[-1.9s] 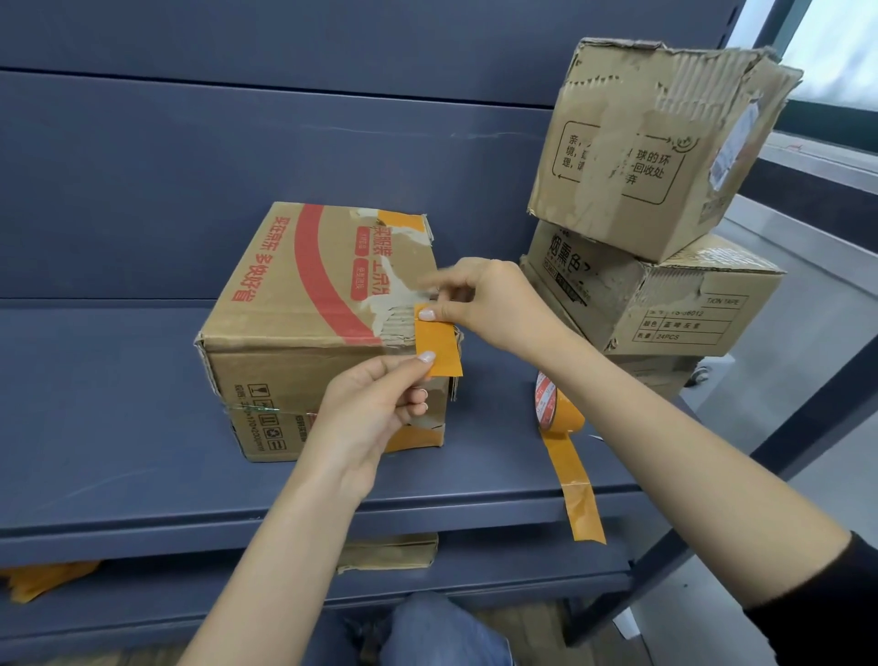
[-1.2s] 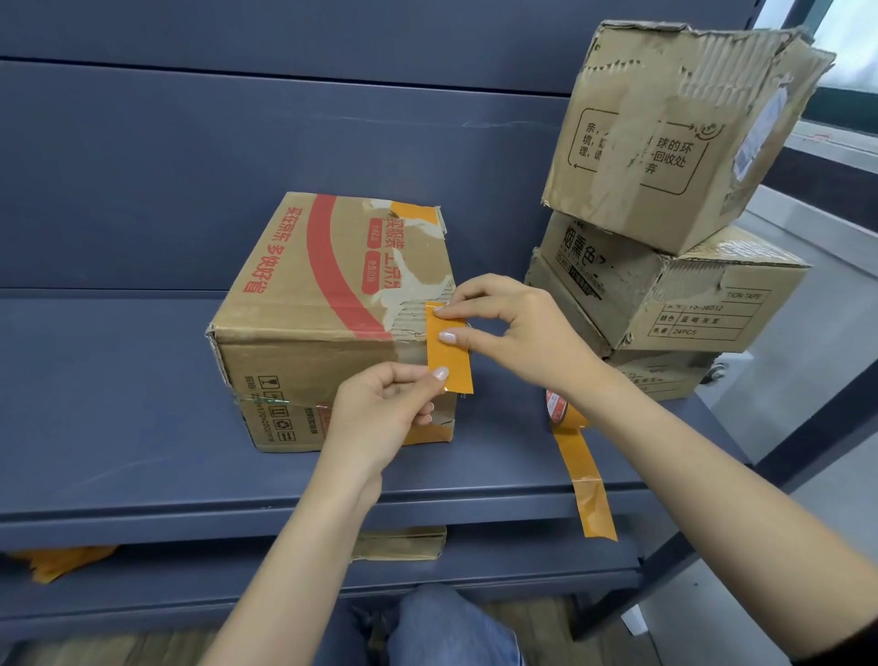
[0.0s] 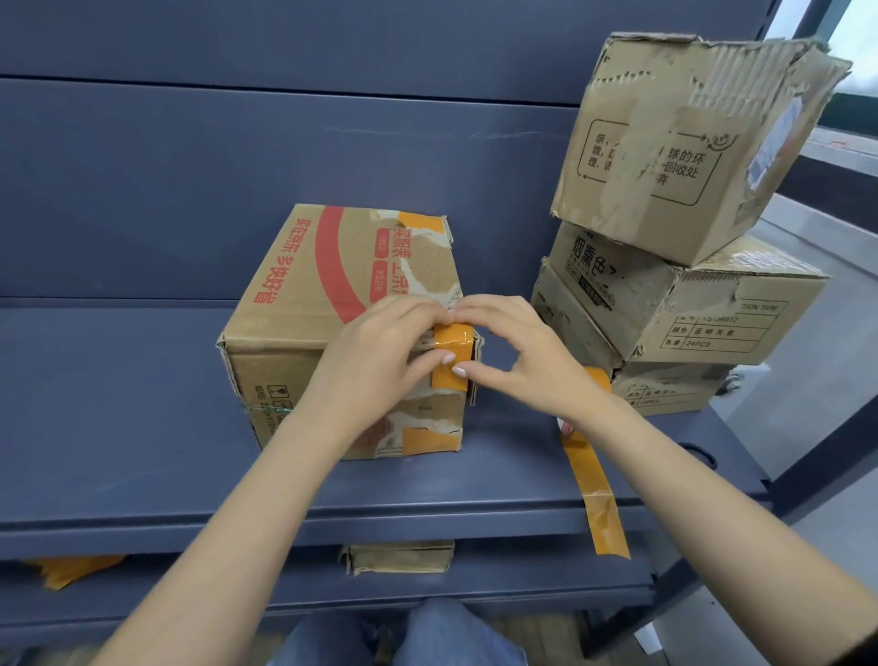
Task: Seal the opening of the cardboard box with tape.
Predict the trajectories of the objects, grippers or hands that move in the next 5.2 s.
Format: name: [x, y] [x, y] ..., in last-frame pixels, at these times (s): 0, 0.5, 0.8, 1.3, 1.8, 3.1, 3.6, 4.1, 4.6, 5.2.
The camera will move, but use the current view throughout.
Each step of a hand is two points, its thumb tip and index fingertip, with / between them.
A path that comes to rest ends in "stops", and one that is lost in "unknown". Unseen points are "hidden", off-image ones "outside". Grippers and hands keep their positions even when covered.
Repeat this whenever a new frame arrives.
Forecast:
roll of orange tape: [586, 401] [586, 401] [586, 401] [586, 401] [586, 401] [587, 399] [580, 395] [580, 411] [583, 418] [594, 435]
left hand: [445, 355]/[444, 322] [447, 352]/[447, 306] [430, 388]/[437, 314] [439, 346]/[439, 341] [436, 346]/[431, 350] [607, 424]/[586, 431] [602, 415]/[573, 428] [601, 449]/[549, 465] [602, 480]/[583, 456] outside
right hand: [454, 360]/[447, 311] [456, 358]/[453, 303] [450, 400]/[449, 309] [457, 345]/[453, 333] [464, 341]/[459, 337] [607, 532]/[598, 549] [633, 543]/[646, 581] outside outside outside

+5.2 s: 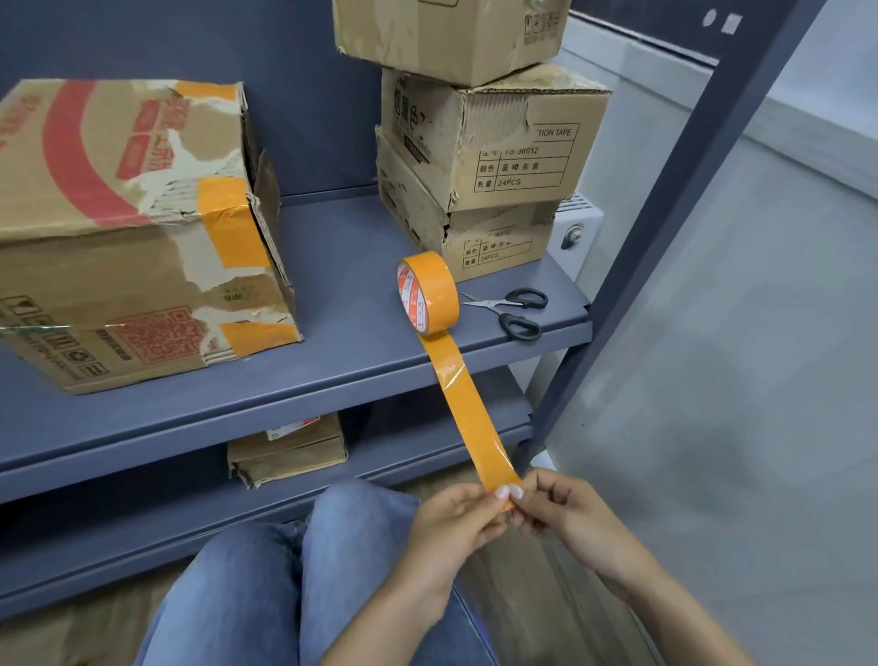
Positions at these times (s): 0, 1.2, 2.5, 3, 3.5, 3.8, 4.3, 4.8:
longer orange tape strip: hidden hidden hidden hidden [484, 483] [499, 473] [489, 445] [443, 399]
black-handled scissors: [508, 309] [512, 309] [518, 403] [518, 405] [537, 435] [552, 409] [528, 305] [478, 287]
left hand: [502, 491]/[508, 496] [503, 490]/[506, 497] [496, 491]/[496, 500] [494, 493]/[491, 499] [486, 510]/[485, 517] [498, 506]/[494, 510] [480, 465]/[478, 466] [431, 404]/[429, 410]
right hand: [508, 488]/[510, 512] [548, 332]/[542, 314] [516, 417]/[527, 414] [524, 413]/[535, 415] [548, 453]/[551, 446] [566, 422]/[558, 414] [529, 317]/[540, 295] [484, 294]/[469, 283]

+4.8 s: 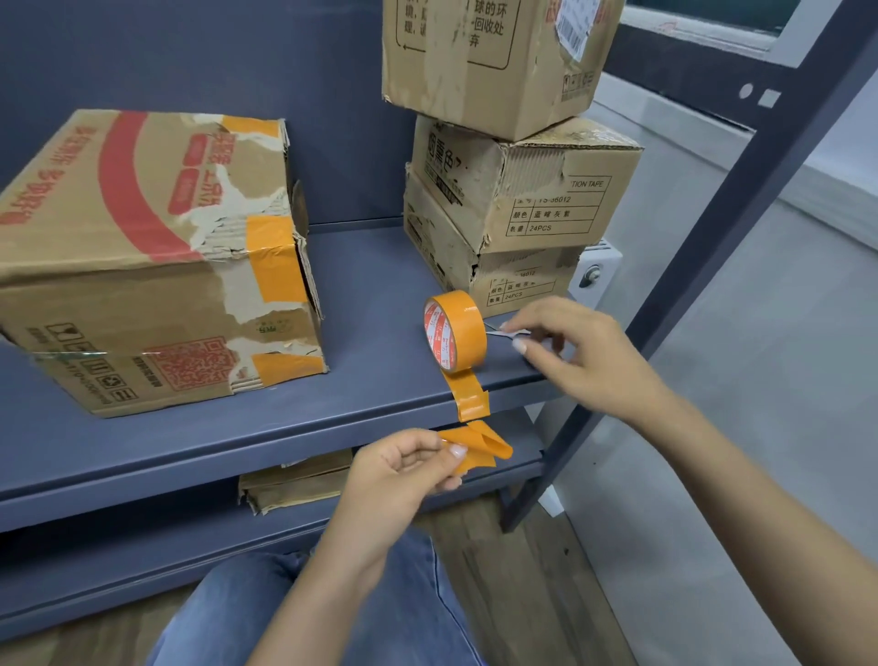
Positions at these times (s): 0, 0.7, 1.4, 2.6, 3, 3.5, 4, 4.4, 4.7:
longer orange tape strip: [475, 445] [440, 425] [438, 422] [420, 390] [429, 397] [370, 330] [254, 254] [245, 256] [239, 259]
left hand: [462, 449]/[460, 456] [427, 424]/[434, 431] [420, 418]/[421, 419] [396, 396]/[396, 401] [425, 419]/[423, 426] [382, 376]/[376, 382] [246, 283]/[250, 291] [237, 273]/[240, 283] [228, 276]/[231, 286]
right hand: [516, 339]/[501, 327] [464, 399]/[448, 407] [466, 427]/[465, 424] [451, 396]/[414, 374] [435, 361]/[417, 344] [354, 259]/[352, 253] [242, 191]/[236, 189] [228, 195]/[227, 197] [227, 199]/[223, 201]

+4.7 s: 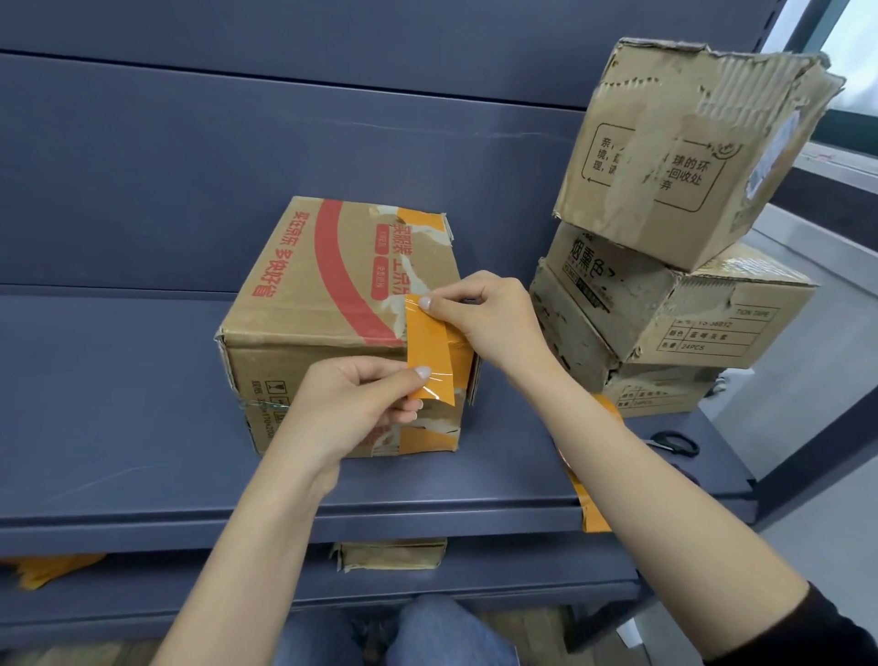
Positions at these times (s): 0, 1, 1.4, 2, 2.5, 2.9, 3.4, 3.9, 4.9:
left hand: [427, 367]/[424, 375] [425, 384]/[421, 389] [421, 384]/[417, 389] [421, 387]/[413, 383] [413, 380]/[416, 366] [420, 340]/[410, 324] [423, 370]/[413, 323] [420, 358]/[417, 322] [413, 347]/[407, 330]
right hand: [424, 294]/[420, 295] [421, 315]/[413, 314] [417, 347]/[411, 312] [418, 367]/[415, 312] [423, 351]/[415, 305] [430, 345]/[423, 312] [426, 366]/[429, 310] [429, 354]/[430, 313] [441, 355]/[449, 305]

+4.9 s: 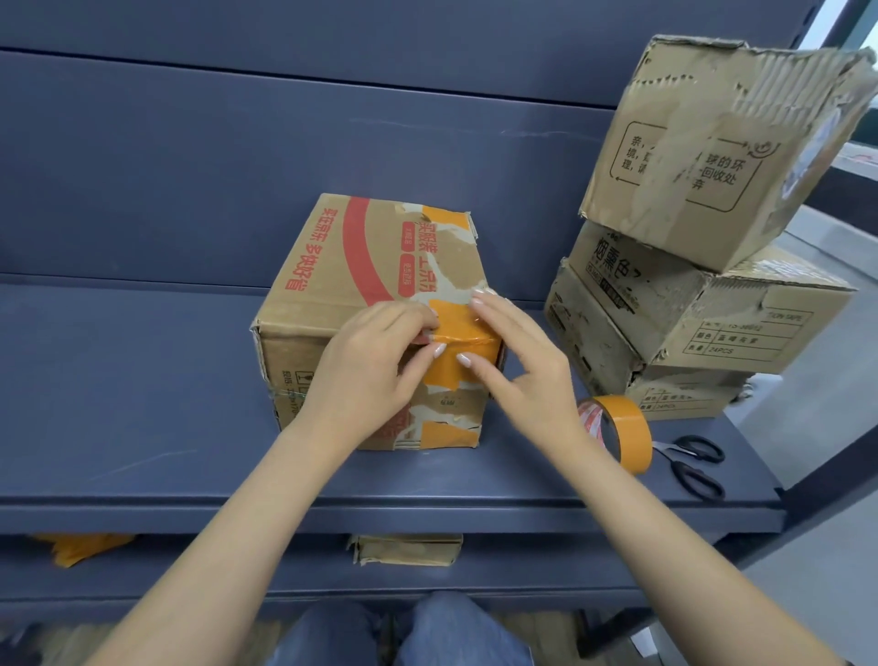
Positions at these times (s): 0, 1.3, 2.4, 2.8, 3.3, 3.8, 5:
cardboard box with red print: [373, 320] [383, 308] [352, 316] [327, 321] [335, 327] [326, 314] outside
left hand: [438, 343]/[432, 326] [285, 334]/[268, 313] [464, 327]/[355, 271] [335, 342]/[277, 289] [195, 326]/[147, 286] [191, 327]/[170, 306] outside
right hand: [465, 351]/[474, 302] [439, 356]/[481, 290] [469, 302]/[480, 278] [407, 331]/[422, 300] [482, 288]/[523, 249] [440, 311]/[451, 296] [34, 299]/[98, 254]

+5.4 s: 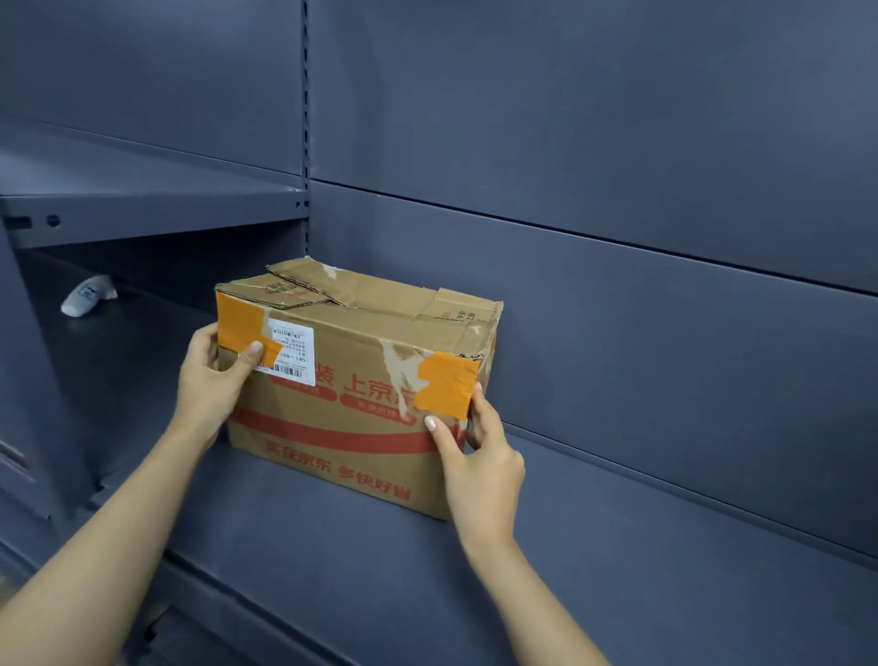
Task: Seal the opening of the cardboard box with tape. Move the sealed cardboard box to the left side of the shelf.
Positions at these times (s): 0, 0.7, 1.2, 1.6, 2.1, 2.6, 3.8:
cardboard box with red print: [359, 384] [357, 362] [372, 368] stops
left hand: [262, 343]/[244, 323] [265, 316]/[244, 299] [365, 345]/[332, 311] [700, 423]/[638, 351] outside outside outside
right hand: [429, 418]/[475, 381] [399, 391]/[442, 358] [458, 430]/[493, 367] [738, 476]/[744, 405] outside unknown

